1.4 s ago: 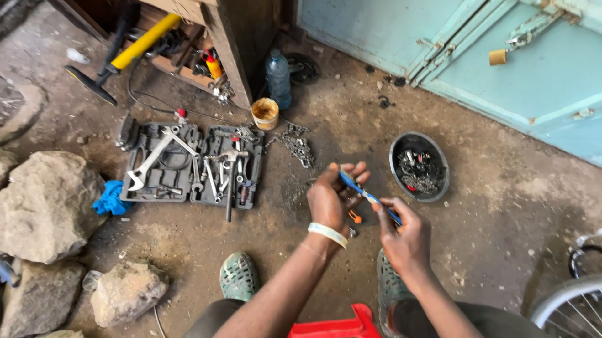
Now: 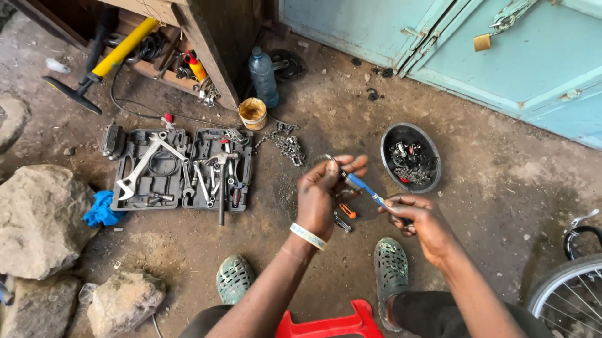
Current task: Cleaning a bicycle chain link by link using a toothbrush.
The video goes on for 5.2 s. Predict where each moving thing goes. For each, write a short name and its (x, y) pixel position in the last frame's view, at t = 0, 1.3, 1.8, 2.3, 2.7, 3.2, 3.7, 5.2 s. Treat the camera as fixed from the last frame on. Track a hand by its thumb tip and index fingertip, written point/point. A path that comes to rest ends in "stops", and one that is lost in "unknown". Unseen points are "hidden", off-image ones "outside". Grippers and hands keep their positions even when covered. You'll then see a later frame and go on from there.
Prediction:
blue toothbrush: (377, 198) (360, 189) (360, 188) (366, 191) (374, 190) (361, 186) (379, 189) (342, 201)
short piece of bicycle chain: (342, 173) (325, 160) (330, 166) (329, 163) (320, 159) (340, 167) (336, 167) (333, 165)
left hand: (334, 162)/(351, 158) (318, 152)/(331, 147) (324, 159)/(338, 155) (318, 157)/(331, 152) (304, 153)/(317, 147) (339, 162)/(347, 152) (328, 157)/(339, 150) (319, 155)/(337, 151)
right hand: (386, 202)/(379, 204) (369, 194)/(365, 200) (370, 195)/(373, 197) (375, 199)/(377, 200) (386, 199)/(386, 200) (368, 182)/(367, 208) (390, 190)/(389, 205) (342, 201)/(344, 202)

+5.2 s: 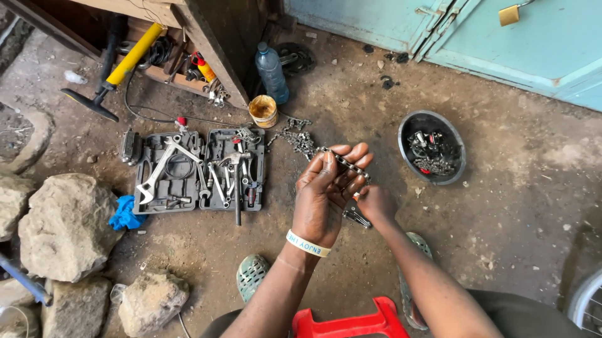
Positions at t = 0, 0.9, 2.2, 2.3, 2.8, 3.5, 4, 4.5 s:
blue toothbrush: (359, 195) (378, 171) (394, 199) (385, 194) (389, 193) (388, 196) (399, 178) (412, 179)
short piece of bicycle chain: (345, 162) (337, 157) (342, 170) (329, 169) (345, 164) (350, 168) (359, 170) (370, 162)
left hand: (330, 152)/(349, 147) (327, 149)/(342, 146) (331, 165)/(344, 160) (343, 169)/(359, 167) (356, 167)/(364, 171) (347, 159)/(361, 151) (348, 161)/(359, 147) (374, 174)/(381, 157)
right hand: (359, 196)/(361, 197) (383, 175)/(384, 167) (404, 206)/(406, 208) (394, 202)/(396, 203) (400, 194)/(393, 201) (397, 192)/(392, 209) (386, 195)/(382, 187) (393, 179)/(389, 183)

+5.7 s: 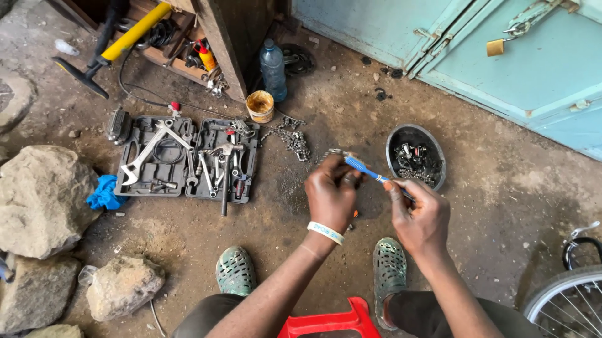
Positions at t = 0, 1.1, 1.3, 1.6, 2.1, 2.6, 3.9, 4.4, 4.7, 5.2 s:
blue toothbrush: (379, 177) (394, 174) (392, 179) (387, 177) (380, 171) (370, 176) (373, 180) (370, 190) (372, 189) (362, 187)
left hand: (353, 174)/(354, 160) (365, 181)/(354, 155) (360, 179)/(351, 153) (366, 180)/(357, 154) (364, 176)/(350, 138) (362, 168)/(352, 128) (347, 157)/(352, 147) (331, 148)/(338, 141) (331, 150)/(340, 145) (339, 151)/(344, 141)
right hand: (389, 184)/(387, 186) (402, 181)/(406, 181) (398, 185)/(405, 183) (395, 182)/(400, 181) (389, 175)/(389, 182) (378, 179)/(377, 192) (380, 179)/(370, 187) (381, 196)/(373, 213) (382, 195)/(377, 211) (369, 186)/(365, 200)

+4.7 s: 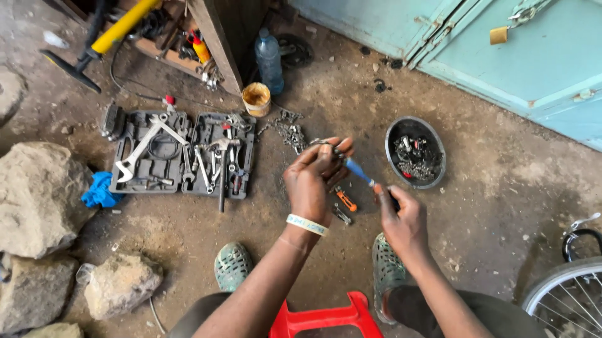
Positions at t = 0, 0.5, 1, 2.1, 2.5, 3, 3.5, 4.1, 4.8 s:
blue toothbrush: (372, 183) (361, 181) (372, 184) (379, 159) (343, 187) (353, 177) (363, 167) (368, 190) (367, 195)
short piece of bicycle chain: (337, 152) (336, 152) (342, 158) (348, 164) (336, 156) (335, 154) (339, 150) (332, 152) (337, 160)
left hand: (328, 145)/(338, 139) (337, 145)/(342, 135) (339, 152)/(348, 140) (337, 151)/(353, 142) (326, 145)/(343, 139) (326, 142)/(343, 135) (334, 136)/(350, 129) (326, 144)/(335, 137) (323, 148)/(336, 143)
right hand: (382, 190)/(377, 206) (369, 181)/(365, 195) (377, 183)/(381, 196) (366, 170)/(364, 170) (343, 192)/(347, 190) (335, 190)/(337, 185) (363, 167)/(364, 164) (377, 202)/(378, 197) (376, 206)/(377, 205)

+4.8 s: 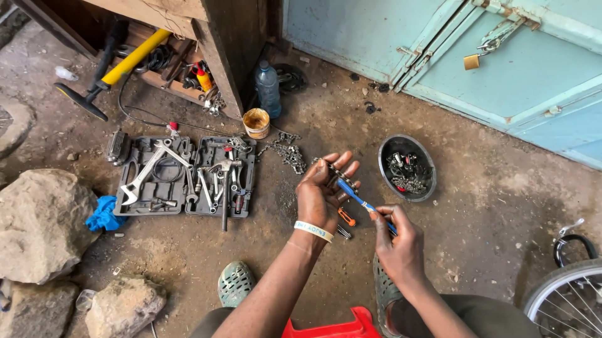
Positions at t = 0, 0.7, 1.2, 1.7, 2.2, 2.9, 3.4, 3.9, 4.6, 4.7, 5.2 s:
blue toothbrush: (366, 206) (371, 206) (367, 208) (382, 215) (367, 197) (379, 191) (383, 181) (370, 202) (368, 204) (368, 210) (363, 202)
short piece of bicycle chain: (338, 174) (336, 174) (339, 174) (339, 177) (352, 181) (344, 174) (354, 175) (341, 169) stops
left hand: (324, 164)/(336, 159) (329, 167)/(340, 163) (332, 169)/(344, 164) (329, 168)/(343, 164) (349, 170)/(360, 162) (331, 160)/(345, 147) (348, 167)/(361, 160) (348, 173)/(356, 167) (342, 171)/(353, 165) (329, 163)/(339, 158) (337, 163)/(347, 156)
right hand: (375, 215)/(376, 215) (379, 216)/(379, 219) (375, 218)/(375, 222) (391, 226)/(389, 226) (375, 202)/(368, 203) (369, 208)/(371, 196) (372, 191)/(371, 188) (373, 210)/(372, 218) (372, 209)/(365, 215) (374, 217)/(369, 223) (370, 200)/(362, 220)

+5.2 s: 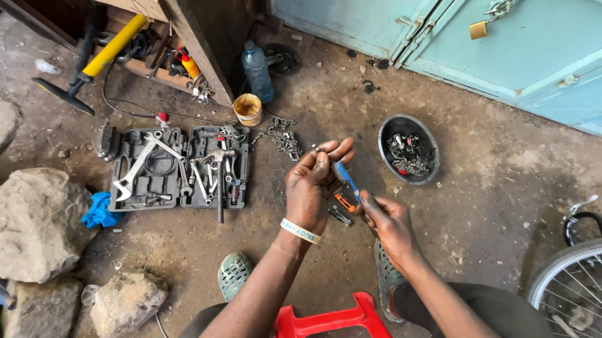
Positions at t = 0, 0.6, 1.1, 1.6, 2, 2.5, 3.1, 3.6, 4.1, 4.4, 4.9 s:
blue toothbrush: (357, 192) (376, 180) (373, 168) (378, 169) (354, 188) (354, 186) (356, 186) (356, 180) (352, 191) (354, 193) (363, 173)
left hand: (325, 152)/(336, 144) (315, 148)/(326, 132) (329, 156)/(328, 139) (340, 158)/(349, 150) (323, 157)/(332, 149) (328, 165)/(333, 156) (333, 164)/(342, 156) (337, 157)/(349, 150) (318, 148)/(334, 137) (316, 146)/(331, 136) (310, 148)/(321, 137)
right hand: (363, 190)/(356, 210) (371, 197)/(367, 188) (347, 183)/(349, 176) (359, 180)/(358, 181) (363, 197)/(361, 214) (360, 195)/(373, 219) (364, 194)/(362, 216) (364, 184)/(357, 199) (359, 202)/(358, 209) (361, 202)/(358, 206) (345, 191)/(351, 176)

